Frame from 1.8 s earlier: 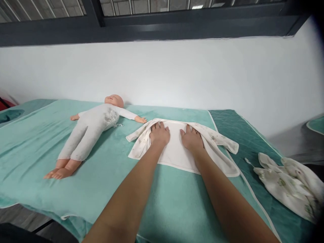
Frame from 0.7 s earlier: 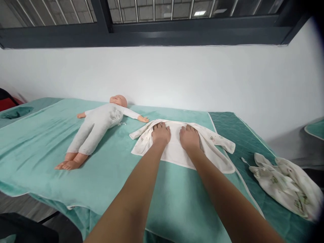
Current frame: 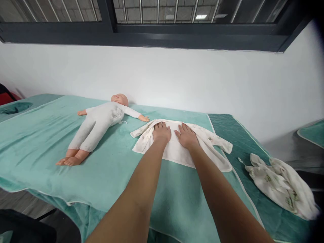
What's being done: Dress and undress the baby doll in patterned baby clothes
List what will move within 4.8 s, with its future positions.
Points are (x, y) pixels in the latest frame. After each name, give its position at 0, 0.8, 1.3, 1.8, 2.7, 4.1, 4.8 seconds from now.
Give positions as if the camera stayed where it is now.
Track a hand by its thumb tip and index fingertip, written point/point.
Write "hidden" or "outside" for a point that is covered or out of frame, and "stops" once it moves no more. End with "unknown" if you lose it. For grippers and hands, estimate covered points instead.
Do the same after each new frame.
white patterned baby shirt: (174, 142) (174, 142) (174, 142) (174, 142) (166, 142) (175, 142) (174, 144)
left hand: (169, 126)/(164, 122) (169, 126)/(164, 122) (168, 126)/(163, 122) (168, 127)/(164, 122) (142, 133)/(143, 123) (126, 125)/(129, 123) (129, 124)/(131, 120)
right hand: (176, 131)/(179, 125) (177, 131)/(179, 125) (177, 131)/(179, 125) (177, 131)/(179, 125) (173, 130)/(173, 124) (157, 126)/(157, 122) (160, 126)/(160, 123)

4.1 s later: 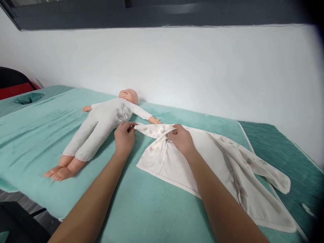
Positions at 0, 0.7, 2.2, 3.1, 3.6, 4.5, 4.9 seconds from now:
white patterned baby shirt: (195, 159) (194, 161) (200, 162) (203, 163) (202, 162) (200, 161) (199, 164)
left hand: (133, 128)/(137, 126) (137, 128)/(140, 121) (150, 163)/(152, 163) (181, 179)/(177, 176) (175, 178)/(173, 181) (181, 185)/(182, 176) (153, 162)/(154, 161)
right hand: (171, 133)/(171, 127) (176, 133)/(176, 129) (182, 136)/(182, 130) (185, 131)/(190, 128) (184, 131)/(188, 124) (185, 129)/(185, 123) (185, 125)/(184, 121)

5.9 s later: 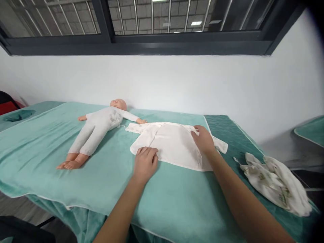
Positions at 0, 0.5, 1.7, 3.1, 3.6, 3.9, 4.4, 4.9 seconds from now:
baby doll with white cloth body: (104, 121) (104, 121) (104, 121) (100, 121) (154, 120) (175, 132) (175, 134) (176, 139)
white patterned baby shirt: (172, 144) (176, 144) (172, 142) (172, 142) (172, 142) (172, 142) (172, 142) (154, 145)
left hand: (153, 154)/(158, 153) (156, 155)/(160, 154) (162, 160)/(161, 163) (90, 122)/(99, 130) (142, 122)/(148, 123) (168, 133)/(169, 134) (156, 131)/(157, 133) (152, 133)/(153, 131)
right hand: (192, 132)/(193, 127) (203, 129)/(203, 130) (193, 162)/(193, 163) unknown

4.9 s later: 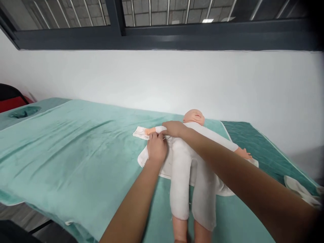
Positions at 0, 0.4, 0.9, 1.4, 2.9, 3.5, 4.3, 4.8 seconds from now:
baby doll with white cloth body: (192, 148) (196, 151) (198, 151) (196, 150) (192, 145) (185, 145) (184, 143) (184, 138)
white patterned baby shirt: (170, 159) (170, 158) (169, 158) (170, 156) (213, 165) (189, 150) (198, 153) (193, 153)
left hand: (163, 139)/(164, 137) (154, 134)/(155, 134) (153, 131)/(153, 133) (159, 135)/(160, 135) (193, 123)/(191, 125) (157, 138)/(159, 125) (177, 127)/(178, 119) (228, 145)/(228, 142)
right hand: (161, 133)/(164, 131) (164, 131)/(170, 132) (165, 134)/(173, 134) (168, 128)/(169, 126) unknown

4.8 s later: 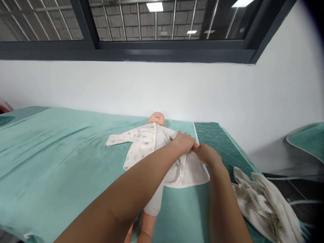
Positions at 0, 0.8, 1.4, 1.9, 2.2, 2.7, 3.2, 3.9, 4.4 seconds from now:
baby doll with white cloth body: (153, 142) (151, 144) (149, 143) (151, 146) stops
white patterned baby shirt: (167, 155) (168, 157) (170, 151) (167, 145) (155, 147) (151, 147) (149, 148) stops
left hand: (190, 145)/(191, 143) (177, 138)/(181, 134) (174, 138)/(177, 136) (172, 132)/(172, 132) (172, 135)/(174, 128) (151, 125)/(155, 121) (125, 166)/(131, 160) (128, 174)/(131, 161) (124, 170)/(129, 166)
right hand: (191, 145)/(194, 152) (180, 150)/(185, 147) (204, 132)/(192, 136) (176, 143)/(173, 129) (166, 149)/(162, 137) (168, 150)/(161, 142) (161, 144)/(161, 139) (154, 123)/(157, 127) (161, 174)/(164, 159)

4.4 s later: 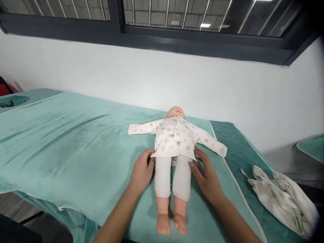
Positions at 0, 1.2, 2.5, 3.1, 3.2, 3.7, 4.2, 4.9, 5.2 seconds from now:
white patterned baby shirt: (175, 137) (182, 139) (185, 147) stops
left hand: (152, 156)/(156, 153) (163, 143)/(164, 145) (150, 159)/(157, 152) (157, 160)/(156, 162) (156, 160)/(156, 162) (167, 199)/(171, 189) (179, 209)/(185, 204) (176, 195)/(181, 187) (157, 145)/(152, 134)
right hand: (192, 163)/(193, 150) (196, 162)/(195, 153) (216, 185)/(212, 183) (199, 176)/(196, 174) (201, 177)/(199, 175) (237, 187)/(235, 178) (262, 191)/(264, 179) (263, 192)/(261, 181) (231, 182)/(230, 172)

